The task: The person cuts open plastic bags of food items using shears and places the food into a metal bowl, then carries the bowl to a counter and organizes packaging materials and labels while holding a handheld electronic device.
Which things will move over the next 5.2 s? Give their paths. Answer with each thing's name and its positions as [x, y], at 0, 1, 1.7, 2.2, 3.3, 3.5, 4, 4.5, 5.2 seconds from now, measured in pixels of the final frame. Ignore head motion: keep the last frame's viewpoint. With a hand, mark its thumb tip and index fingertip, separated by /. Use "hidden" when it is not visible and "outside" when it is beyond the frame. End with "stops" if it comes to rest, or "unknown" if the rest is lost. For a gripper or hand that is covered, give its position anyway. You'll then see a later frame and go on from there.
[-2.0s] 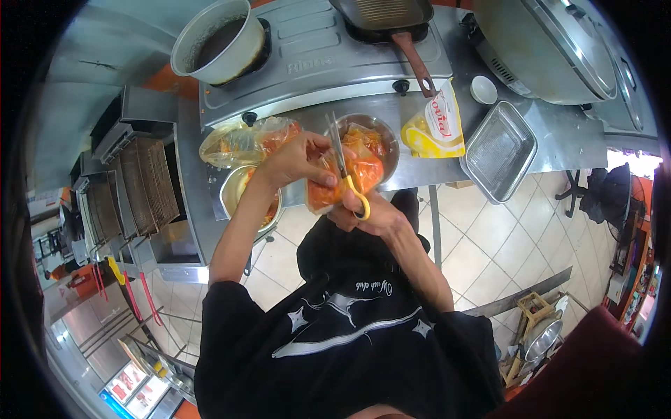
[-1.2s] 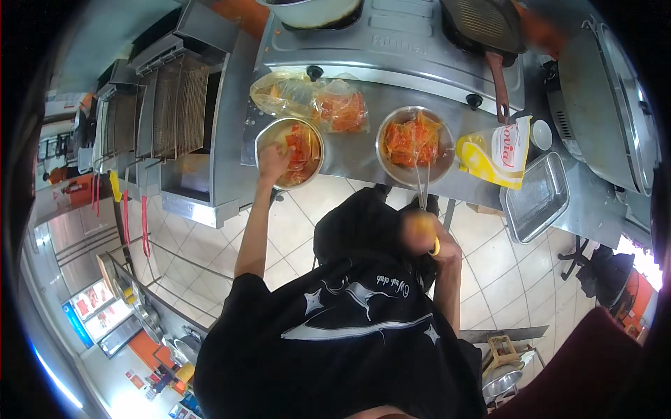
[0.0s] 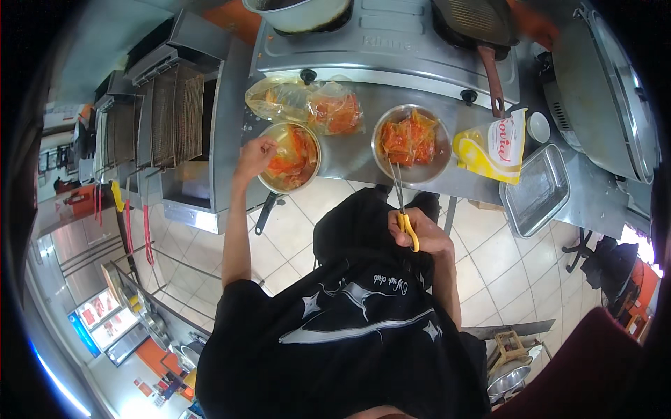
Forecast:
yellow-handled scissors: [403, 211] [360, 212] [371, 199] [367, 197] [366, 190] [371, 191] [369, 189] [384, 184] [400, 171]
clear packet of orange sauce: [287, 155] [310, 115] [354, 135] [349, 137] [350, 144] [353, 149] [356, 153] [376, 153] [385, 155]
left hand: [275, 149]/[274, 147] [277, 108]/[289, 101] [325, 116]/[334, 111] [321, 123]/[336, 111] [329, 147]/[359, 121] [330, 149]/[362, 127] [337, 160]/[368, 133] [352, 167]/[382, 140] [370, 157]/[382, 142]
right hand: [397, 242]/[402, 236] [365, 248]/[369, 237] [369, 245]/[381, 228] [363, 239]/[379, 226] [364, 228]/[376, 225] [366, 227]/[377, 222] [365, 226]/[377, 221] [379, 220]/[387, 213] [402, 194]/[392, 202]

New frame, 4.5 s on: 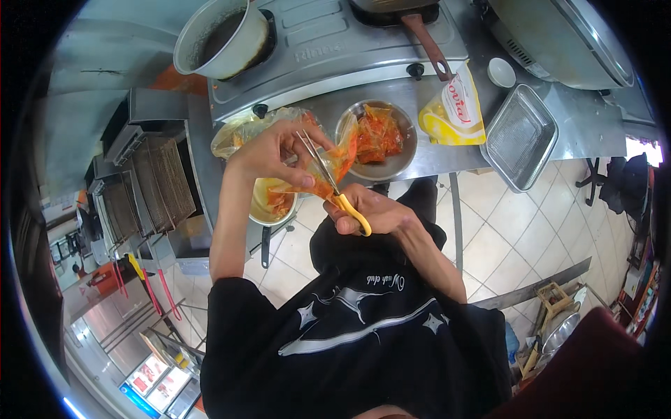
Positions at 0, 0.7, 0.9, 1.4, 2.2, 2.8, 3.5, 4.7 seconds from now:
yellow-handled scissors: [339, 194] [352, 175] [366, 182] [397, 196] [375, 204] [306, 212] [315, 216] [335, 237]
clear packet of orange sauce: [328, 166] [344, 162] [356, 152] [360, 145] stops
clear packet of orange sauce: hidden hidden hidden [274, 175] [263, 178] [274, 179] [292, 167] [301, 211]
left hand: [307, 187]/[328, 152] [327, 170]/[336, 151] [334, 154]/[350, 131] [284, 192]/[279, 188] [249, 188]/[252, 184] [269, 182]/[265, 179] [290, 195]/[285, 190] [300, 217]/[304, 200]
right hand: [339, 231]/[356, 219] [356, 199]/[358, 206] [389, 203]/[376, 209] [420, 221]/[404, 224] [380, 234]/[387, 229] [301, 225]/[334, 232] [307, 233]/[332, 245] [345, 263]/[362, 264]

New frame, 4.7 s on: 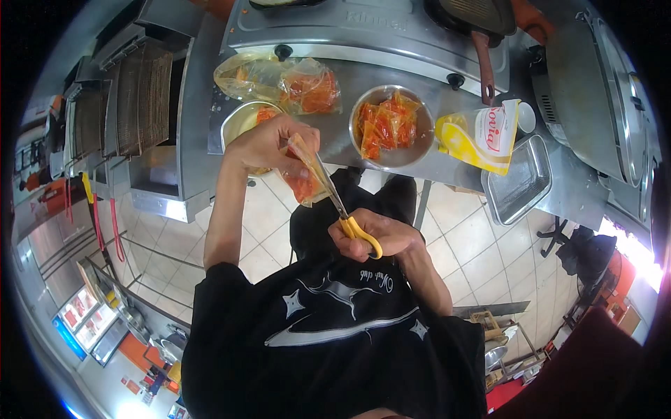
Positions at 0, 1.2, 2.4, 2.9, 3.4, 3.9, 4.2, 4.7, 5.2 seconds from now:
yellow-handled scissors: [344, 216] [341, 217] [353, 211] [363, 196] [385, 189] [434, 171] [513, 205] [483, 201] [481, 198]
clear packet of orange sauce: [305, 175] [320, 200] [338, 213] [359, 199] [368, 186] [356, 198] [371, 136] [378, 125] [378, 125]
left hand: [303, 181]/[313, 164] [309, 201]/[311, 190] [325, 213]/[320, 193] [346, 200]/[341, 186] [356, 196]/[373, 183] [365, 203]/[371, 198] [386, 146]/[384, 134] [272, 161]/[262, 160] [264, 168]/[261, 165]
right hand: [356, 249]/[360, 251] [356, 247]/[361, 251] [370, 231]/[359, 243] [371, 217]/[363, 230] [409, 208]/[380, 219] [452, 181]/[418, 203] [531, 253]/[489, 234] [498, 237]/[461, 227] [497, 233]/[459, 223]

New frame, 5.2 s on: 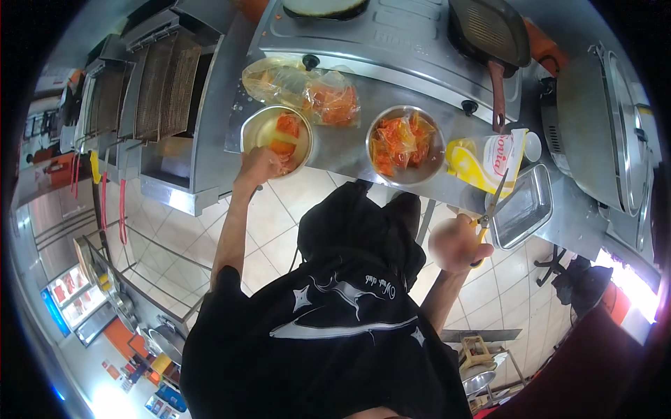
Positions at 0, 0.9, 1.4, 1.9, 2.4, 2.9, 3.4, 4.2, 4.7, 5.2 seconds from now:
yellow-handled scissors: [485, 219] [434, 194] [325, 93] [353, 92] [384, 108] [399, 182] [389, 208] [374, 205] [369, 203] [364, 195]
clear packet of orange sauce: [281, 153] [277, 140] [285, 133] [304, 119] [324, 114] [320, 111] [347, 135] [346, 150] [346, 155] [349, 155]
left hand: [279, 172]/[277, 168] [255, 139]/[257, 142] [269, 132]/[270, 127] [282, 117]/[296, 117] [302, 113]/[302, 113] [302, 115]/[299, 92] [322, 133]/[329, 112] [326, 152]/[333, 125] [328, 159]/[339, 127] [331, 165]/[346, 134]
right hand: [497, 252]/[463, 241] [424, 222]/[419, 213] [298, 115]/[305, 107] [324, 110]/[330, 101] [347, 116]/[366, 123] [384, 213]/[403, 198] [409, 252]/[404, 240] [383, 249]/[393, 236] [378, 247]/[387, 233] [362, 233]/[383, 227]

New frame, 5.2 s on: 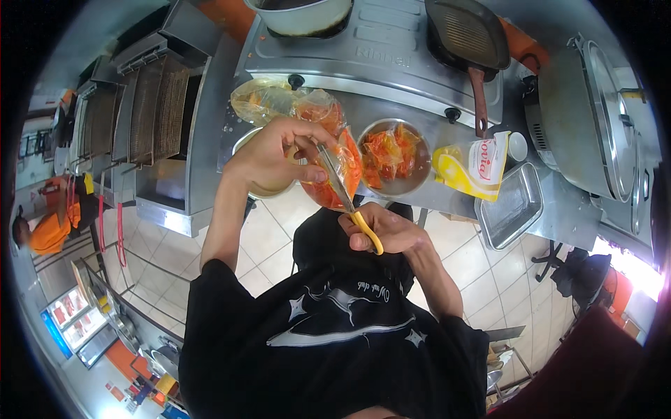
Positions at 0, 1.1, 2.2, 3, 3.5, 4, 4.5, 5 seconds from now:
yellow-handled scissors: [352, 211] [377, 188] [408, 183] [443, 208] [402, 245] [382, 226] [379, 204] [394, 244]
clear packet of orange sauce: [335, 173] [356, 184] [386, 181] [383, 159] [383, 159] hidden hidden hidden
clear packet of orange sauce: [274, 170] [274, 170] [274, 170] [274, 170] [287, 159] [280, 163] [273, 169] [264, 175]
small orange sauce sachet: hidden hidden hidden hidden [385, 206] [385, 206] [386, 207] [400, 251]
left hand: [319, 183]/[332, 153] [361, 183]/[370, 161] [398, 179]/[406, 172] [266, 156]/[262, 152] [263, 169]/[245, 165] [202, 140]/[194, 141] [181, 137]/[174, 145] [208, 159]/[206, 158]
right hand: [352, 246]/[373, 239] [381, 201]/[369, 220] [410, 191]/[405, 206] [440, 219]/[434, 229] [388, 254]/[397, 265] [377, 225]/[378, 230] [376, 207]/[383, 206] [391, 245]/[396, 245]

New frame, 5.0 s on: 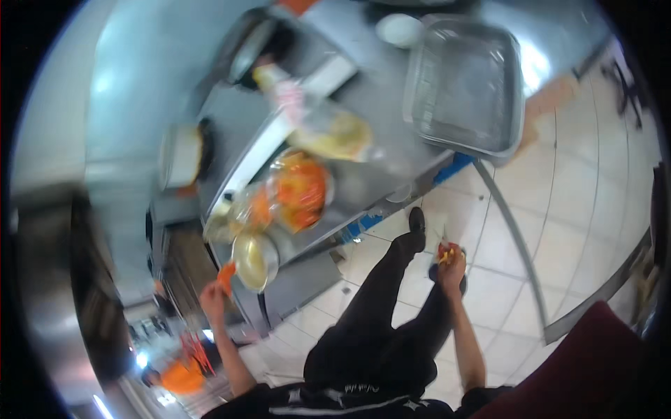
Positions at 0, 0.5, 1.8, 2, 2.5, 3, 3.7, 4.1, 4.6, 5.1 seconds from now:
yellow-handled scissors: [445, 247] [298, 192] [194, 221] [197, 221] [213, 237] [201, 272] [198, 276] [197, 275] [198, 270] [196, 269]
clear packet of orange sauce: [225, 278] [117, 304] [100, 278] [100, 272] [101, 255] [109, 253] [109, 263] stops
left hand: [219, 284]/[220, 284] [233, 276]/[232, 274] [205, 259]/[209, 255] [193, 254]/[196, 251] [173, 251]/[175, 249] [169, 257]/[167, 251] [183, 256]/[179, 252] [188, 257]/[184, 251] [195, 255]/[185, 240] [200, 256]/[194, 246]
right hand: [442, 250]/[448, 246] [309, 207]/[298, 187] [197, 242]/[196, 235] [198, 242]/[198, 235] [212, 267]/[218, 246] [188, 298]/[221, 280] [184, 299]/[220, 287] [185, 296]/[219, 287] [188, 289]/[220, 284] [184, 285]/[220, 285]

